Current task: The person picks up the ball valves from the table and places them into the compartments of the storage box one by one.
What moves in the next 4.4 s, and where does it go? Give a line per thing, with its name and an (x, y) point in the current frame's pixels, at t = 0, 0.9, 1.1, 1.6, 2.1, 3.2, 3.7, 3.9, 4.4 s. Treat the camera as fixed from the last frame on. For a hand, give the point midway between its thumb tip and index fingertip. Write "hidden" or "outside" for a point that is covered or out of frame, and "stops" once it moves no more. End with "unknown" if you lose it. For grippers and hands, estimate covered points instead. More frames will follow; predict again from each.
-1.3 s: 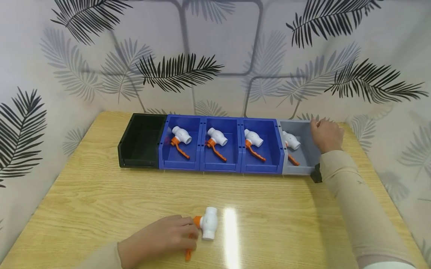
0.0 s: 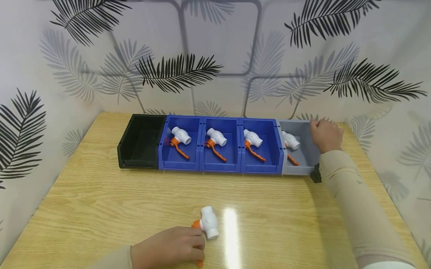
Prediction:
white ball valve with orange handle: (206, 224) (205, 221) (205, 220) (204, 217) (202, 213) (177, 170) (148, 136) (142, 129) (138, 127)
left hand: (202, 250) (202, 246) (201, 244) (201, 240) (200, 234) (181, 197) (157, 163) (149, 159) (144, 150)

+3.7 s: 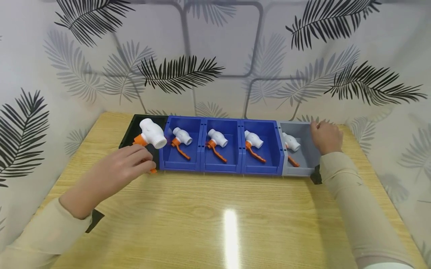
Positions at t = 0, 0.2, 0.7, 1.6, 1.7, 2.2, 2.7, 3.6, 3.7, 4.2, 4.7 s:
white ball valve with orange handle: (150, 136) (144, 129) (140, 127) (148, 134) (148, 134) (150, 135) (150, 135) (147, 136) stops
left hand: (158, 163) (151, 159) (146, 150) (156, 151) (156, 150) (159, 151) (159, 150) (154, 151) (154, 151) unknown

